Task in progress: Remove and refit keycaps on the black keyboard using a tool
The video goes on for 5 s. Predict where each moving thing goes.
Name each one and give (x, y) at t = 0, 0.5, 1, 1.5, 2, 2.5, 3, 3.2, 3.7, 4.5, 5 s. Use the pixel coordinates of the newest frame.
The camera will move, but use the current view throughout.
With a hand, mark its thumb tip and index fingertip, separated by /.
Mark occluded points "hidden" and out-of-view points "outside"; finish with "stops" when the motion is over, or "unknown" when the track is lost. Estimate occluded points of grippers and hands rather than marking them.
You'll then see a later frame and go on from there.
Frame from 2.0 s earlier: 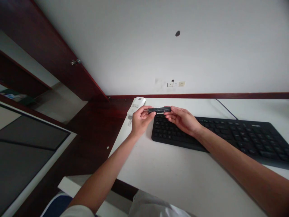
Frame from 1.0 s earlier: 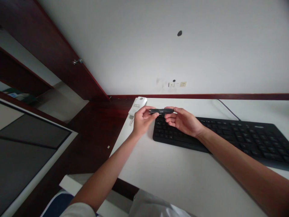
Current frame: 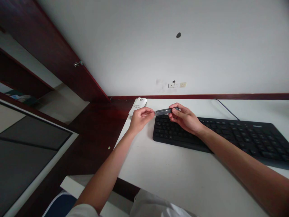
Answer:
left hand: (156, 114)/(154, 114) (157, 116)/(154, 116) (156, 113)/(155, 110) (157, 113)/(156, 114) (157, 114)/(155, 114) (156, 114)/(155, 115) (152, 112)/(152, 112) (151, 113)/(151, 111) (152, 114)/(153, 115) (158, 117)/(155, 108) (156, 114)/(155, 106)

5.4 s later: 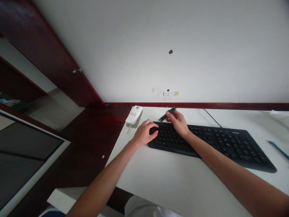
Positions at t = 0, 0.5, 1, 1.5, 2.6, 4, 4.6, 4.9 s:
dark gray keycap puller tool: (167, 115) (166, 117) (166, 118) (165, 118) (160, 120) (167, 118) (166, 119) (164, 119)
right hand: (166, 112)/(167, 114) (165, 114)/(165, 115) (165, 115)/(165, 116) (162, 121)/(162, 121) (158, 125)/(159, 126) (165, 115)/(167, 113) (164, 116)/(166, 114) (163, 118)/(164, 115)

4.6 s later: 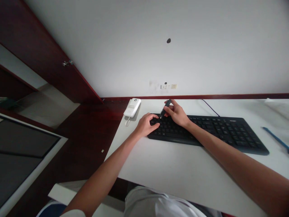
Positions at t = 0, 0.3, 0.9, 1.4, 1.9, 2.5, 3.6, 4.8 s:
left hand: (159, 124)/(159, 119) (157, 124)/(159, 119) (156, 123)/(158, 118) (157, 123)/(158, 119) (164, 129)/(160, 119) (163, 123)/(160, 119) (160, 123)/(158, 119) (161, 125)/(160, 118)
right hand: (164, 107)/(165, 105) (162, 109)/(164, 106) (160, 111)/(165, 110) (162, 107)/(167, 107) (167, 103)/(169, 105) (166, 104)/(168, 105) (160, 112)/(164, 110) (166, 104)/(169, 105)

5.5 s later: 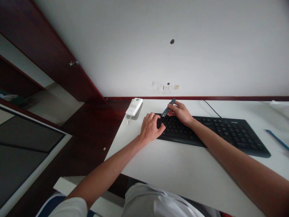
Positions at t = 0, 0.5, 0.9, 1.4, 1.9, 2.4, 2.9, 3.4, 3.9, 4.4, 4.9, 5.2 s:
dark gray keycap puller tool: (168, 108) (166, 109) (164, 108) (164, 108) (166, 110) (167, 107) (166, 109) (162, 114) (161, 115) (162, 114) (161, 115) (160, 116)
left hand: (162, 123)/(161, 119) (160, 123)/(160, 119) (159, 122)/(159, 119) (159, 122)/(159, 119) (158, 122)/(159, 119) (149, 117)/(152, 115) (151, 118)/(155, 115) (152, 118)/(155, 116) stops
right hand: (166, 105)/(169, 106) (164, 108)/(167, 108) (161, 112)/(168, 111) (161, 110)/(166, 110) (162, 108)/(166, 108) (165, 105)/(168, 105) (162, 112)/(163, 110) (159, 119)/(160, 117) (160, 121)/(160, 119) (160, 120)/(163, 117) (160, 121)/(161, 119) (160, 122)/(161, 121)

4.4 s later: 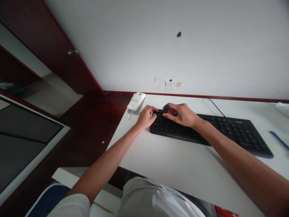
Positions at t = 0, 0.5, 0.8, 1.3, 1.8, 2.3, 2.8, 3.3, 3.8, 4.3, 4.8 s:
left hand: (154, 114)/(158, 112) (154, 114)/(158, 112) (156, 115)/(159, 112) (159, 118)/(161, 114) (162, 120)/(162, 117) (162, 119)/(162, 116) (162, 119)/(163, 117) (163, 118)/(164, 116) stops

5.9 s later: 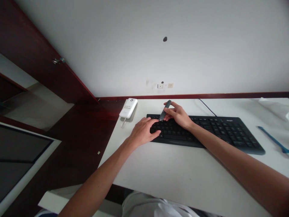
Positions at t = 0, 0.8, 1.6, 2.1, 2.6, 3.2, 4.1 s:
dark gray keycap puller tool: (165, 111) (164, 111) (163, 113) (162, 113) (162, 112) (162, 113) (160, 115)
left hand: (159, 131)/(159, 122) (155, 127)/(157, 123) (155, 127)/(157, 122) (155, 128)/(156, 122) (155, 127)/(157, 122) (155, 126)/(157, 122) (153, 124)/(157, 121)
right hand: (163, 108)/(164, 106) (161, 112)/(166, 109) (160, 115)/(163, 113) (159, 119)/(163, 117) (158, 117)/(162, 114) (159, 118)/(159, 115) (158, 123)/(157, 121)

